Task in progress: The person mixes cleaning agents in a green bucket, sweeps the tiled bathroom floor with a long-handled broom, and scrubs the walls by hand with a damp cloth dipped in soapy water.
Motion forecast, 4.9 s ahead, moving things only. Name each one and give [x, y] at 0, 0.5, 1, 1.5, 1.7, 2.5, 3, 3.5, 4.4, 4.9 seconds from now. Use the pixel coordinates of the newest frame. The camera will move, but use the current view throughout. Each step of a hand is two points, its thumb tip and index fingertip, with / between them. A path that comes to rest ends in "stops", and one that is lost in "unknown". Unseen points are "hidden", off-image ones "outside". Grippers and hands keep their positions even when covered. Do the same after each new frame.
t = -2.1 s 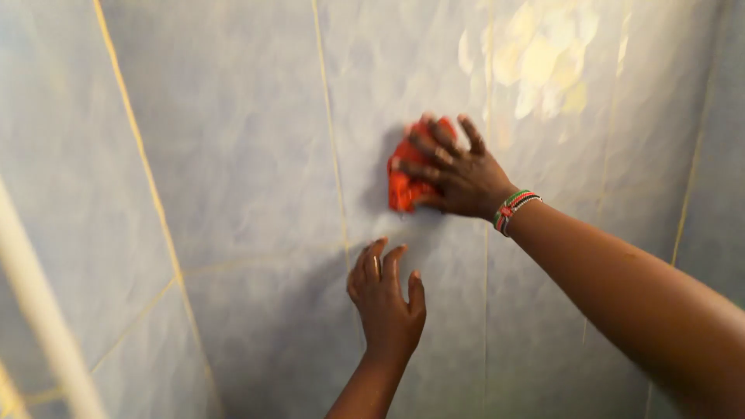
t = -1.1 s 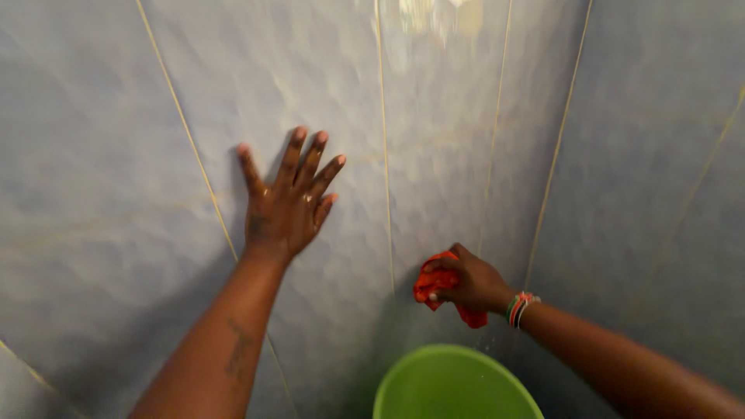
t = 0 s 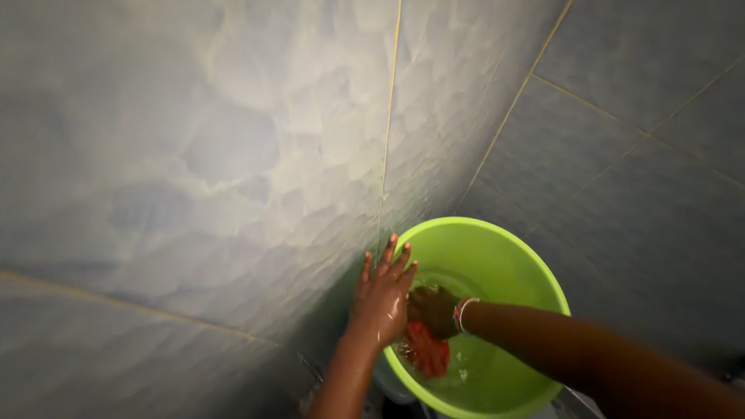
red cloth: [426, 348] [481, 402] [511, 283] [505, 252] [495, 249] [509, 246] [436, 314] [424, 328] [380, 129] outside
green plastic bucket: [475, 319] [475, 319] [462, 268] [460, 255] [457, 257] [520, 220] [440, 314] [431, 331] [428, 275] [428, 275]
left hand: [400, 288]/[416, 261] [458, 349]/[457, 302] [376, 303]/[375, 257] [374, 292]/[375, 260] [370, 291]/[371, 260] [357, 271]/[375, 238] [347, 330]/[355, 313] [345, 345]/[353, 328] [335, 361]/[340, 326] [317, 234]/[305, 217]
right hand: [435, 334]/[405, 315] [488, 365]/[471, 369] [520, 270]/[515, 269] [521, 221]/[505, 219] [517, 218]/[505, 218] [512, 221]/[508, 213] [444, 300]/[433, 298] [434, 319]/[427, 313] [381, 335]/[374, 335] outside

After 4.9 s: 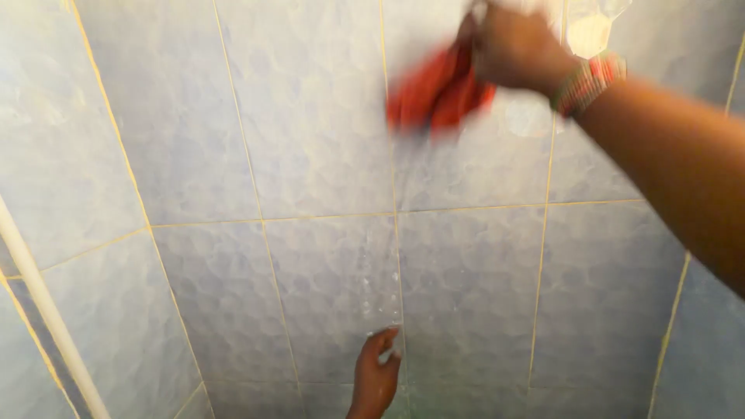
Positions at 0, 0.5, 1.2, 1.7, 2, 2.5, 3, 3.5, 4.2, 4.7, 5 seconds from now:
red cloth: [438, 91] [405, 240] [499, 157] outside [636, 74] [629, 218] [546, 335] [446, 365] outside [417, 333] [455, 67]
left hand: [396, 354]/[393, 331] [389, 353]/[388, 348] [472, 299]/[457, 255] [476, 279]/[466, 185] [476, 275]/[467, 182] [519, 377]/[522, 299] outside/[447, 377] outside/[394, 362] outside outside/[367, 399] [472, 353]/[461, 329]
right hand: [479, 55]/[469, 52] [405, 281]/[375, 272] [503, 197]/[467, 187] outside [591, 112]/[589, 71] [588, 242]/[592, 208] [550, 359]/[519, 337] [473, 356]/[440, 356] outside [457, 331]/[425, 339] [460, 121]/[437, 96]

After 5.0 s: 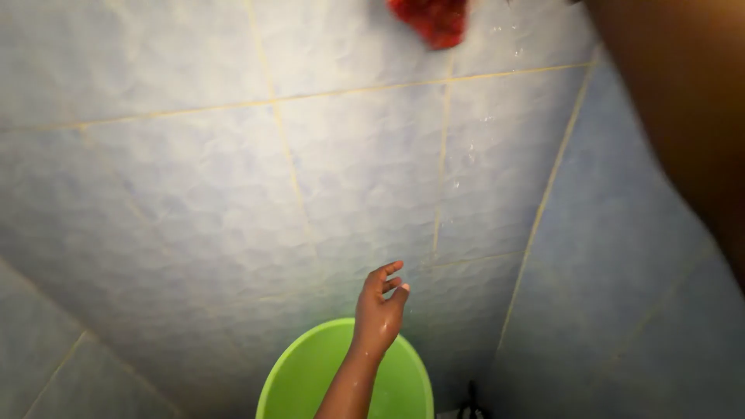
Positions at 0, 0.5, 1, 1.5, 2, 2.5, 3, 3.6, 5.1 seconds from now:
red cloth: [431, 20] [596, 106] [593, 198] [496, 232] [386, 331] [397, 390] [384, 194] [507, 229] hidden
left hand: [405, 287]/[399, 264] [499, 260]/[495, 245] [495, 293]/[495, 279] [434, 318]/[433, 302] [359, 362]/[363, 333] [345, 364]/[344, 333] [357, 308]/[352, 292] [433, 299]/[433, 288] [344, 356]/[343, 329]
right hand: [425, 94]/[404, 55] [533, 163]/[526, 125] [553, 193]/[602, 171] [515, 213]/[502, 212] [369, 317]/[363, 296] [376, 402]/[371, 393] [401, 213]/[386, 207] [506, 254]/[492, 249] [388, 373]/[365, 369]

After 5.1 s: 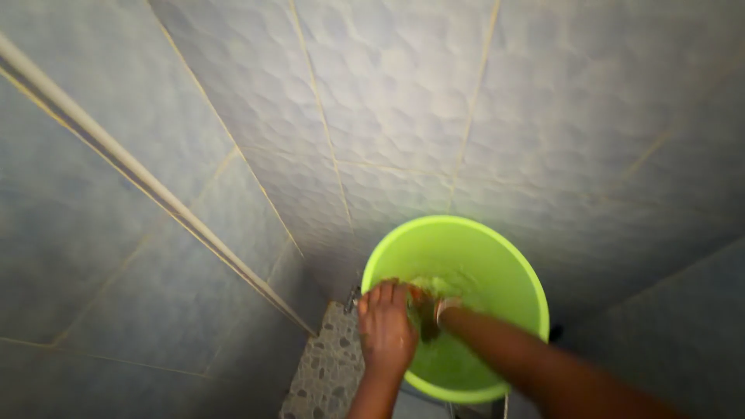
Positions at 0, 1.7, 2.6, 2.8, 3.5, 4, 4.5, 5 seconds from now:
red cloth: hidden [404, 220] [406, 324] [408, 286] outside outside outside [686, 173]
left hand: [402, 317]/[405, 286] [380, 284]/[379, 277] [382, 336]/[384, 310] [387, 313]/[382, 290] [439, 114]/[418, 71] [514, 162]/[530, 70] [536, 217]/[574, 171] [481, 278]/[501, 240]
right hand: [444, 349]/[416, 338] [407, 223]/[390, 215] [414, 329]/[400, 326] [403, 307]/[389, 307] [398, 6]/outside outside [727, 42]/outside [616, 184]/[672, 154]

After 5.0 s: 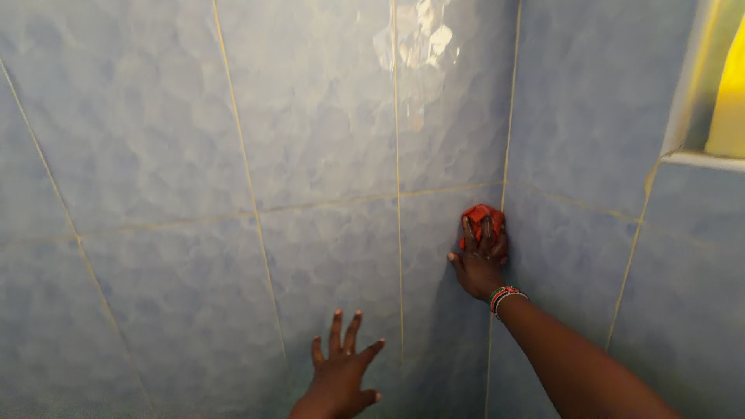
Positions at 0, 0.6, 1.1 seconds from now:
red cloth: [482, 229] [370, 405] outside
left hand: [377, 403]/[381, 345] outside outside
right hand: [449, 257]/[466, 220] [400, 396]/[369, 406] outside

